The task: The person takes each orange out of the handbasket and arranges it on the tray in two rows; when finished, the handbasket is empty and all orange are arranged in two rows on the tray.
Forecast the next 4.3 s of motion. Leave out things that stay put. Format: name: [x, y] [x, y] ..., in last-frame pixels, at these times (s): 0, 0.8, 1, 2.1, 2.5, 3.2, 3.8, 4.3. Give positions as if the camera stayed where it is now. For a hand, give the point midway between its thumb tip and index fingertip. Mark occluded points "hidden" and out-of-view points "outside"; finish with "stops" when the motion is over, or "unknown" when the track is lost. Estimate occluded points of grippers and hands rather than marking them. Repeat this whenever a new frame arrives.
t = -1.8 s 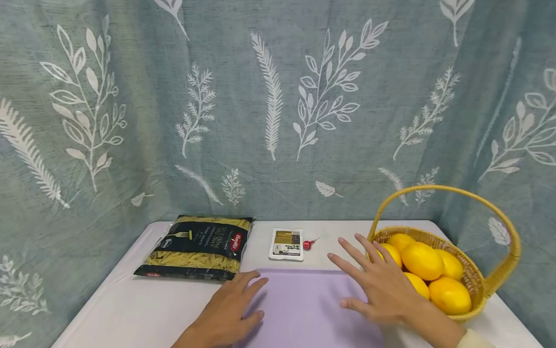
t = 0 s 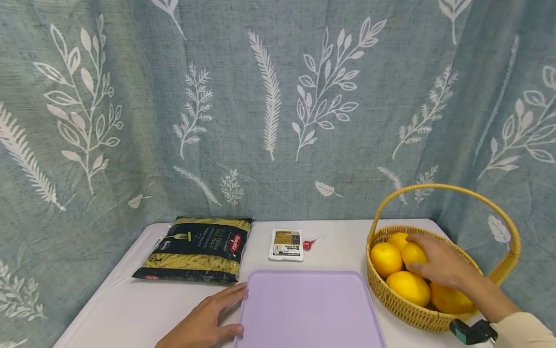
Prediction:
yellow-orange citrus fruit: [420, 258] [417, 256] [416, 254] [376, 245] [352, 250] [313, 262] [290, 269] [275, 279]
right hand: [389, 248] [388, 243] [388, 241] [351, 228] [330, 234] [295, 246] [274, 253] [261, 260]

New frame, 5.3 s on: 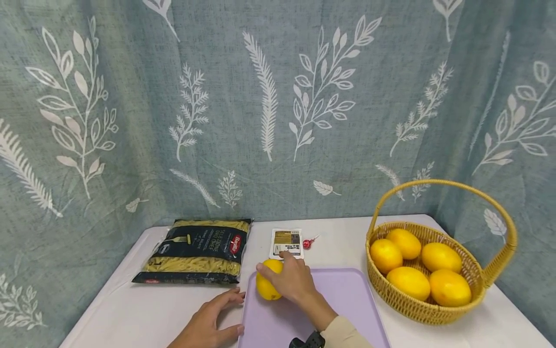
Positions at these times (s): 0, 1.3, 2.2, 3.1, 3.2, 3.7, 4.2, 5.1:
yellow-orange citrus fruit: [386, 255] [386, 255] [386, 255] [386, 255] [386, 255] [384, 255] [384, 254] [389, 244]
right hand: [259, 257] [290, 241] [333, 230] [361, 233] [363, 235] [364, 240] [364, 243] [370, 231]

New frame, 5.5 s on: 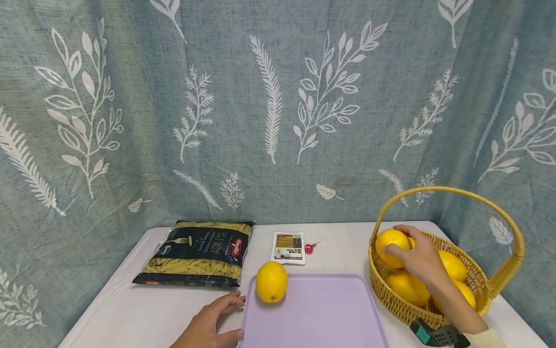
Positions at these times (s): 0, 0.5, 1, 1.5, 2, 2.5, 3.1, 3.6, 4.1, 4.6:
yellow-orange citrus fruit: [394, 247] [379, 248] [350, 254] [323, 267] [312, 278] [303, 281] [296, 279] stops
left hand: [237, 310] [239, 315] [239, 317] stops
right hand: [375, 234] [361, 233] [335, 240] [308, 250] [296, 260] [292, 263] [296, 260] [313, 245] [341, 240] [366, 244]

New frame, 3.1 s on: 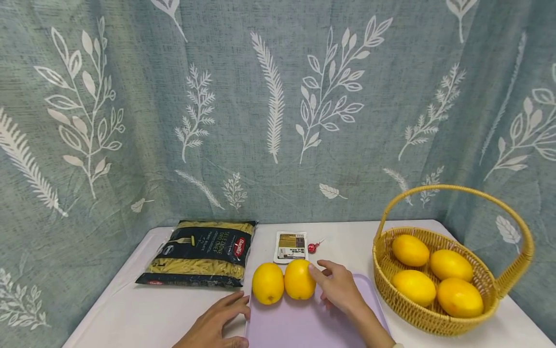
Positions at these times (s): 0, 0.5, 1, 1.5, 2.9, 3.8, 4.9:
yellow-orange citrus fruit: [414, 287] [414, 287] [414, 287] [414, 287] [406, 287] [397, 257] [347, 274]
right hand: [299, 260] [316, 246] [344, 241] [370, 244] [381, 265] [379, 239] [327, 261]

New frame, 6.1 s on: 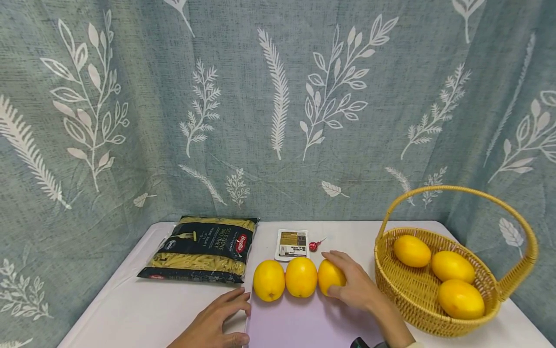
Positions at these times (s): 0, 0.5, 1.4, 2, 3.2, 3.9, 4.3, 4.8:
yellow-orange citrus fruit: [461, 299] [461, 299] [461, 299] [461, 299] [447, 300] [436, 295] [430, 289] [421, 269]
right hand: [312, 267] [316, 260] [364, 239] [402, 239] [413, 270] [405, 280] [405, 273] [396, 249]

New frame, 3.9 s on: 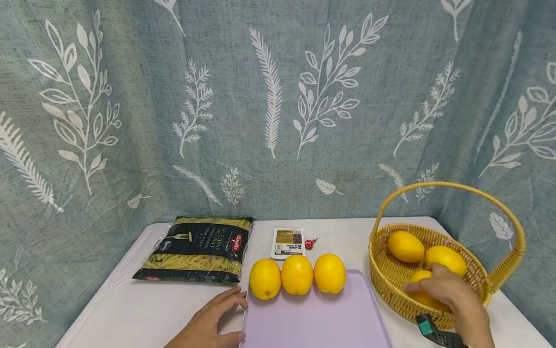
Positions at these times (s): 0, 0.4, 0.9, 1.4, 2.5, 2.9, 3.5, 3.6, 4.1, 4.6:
yellow-orange citrus fruit: [427, 289] [422, 283] [412, 264] [374, 258] [285, 307] [270, 324] [267, 326] [268, 325] [268, 324] [274, 324]
right hand: [399, 275] [398, 268] [389, 245] [353, 241] [266, 291] [248, 310] [249, 307] [250, 306] [256, 303] [262, 305]

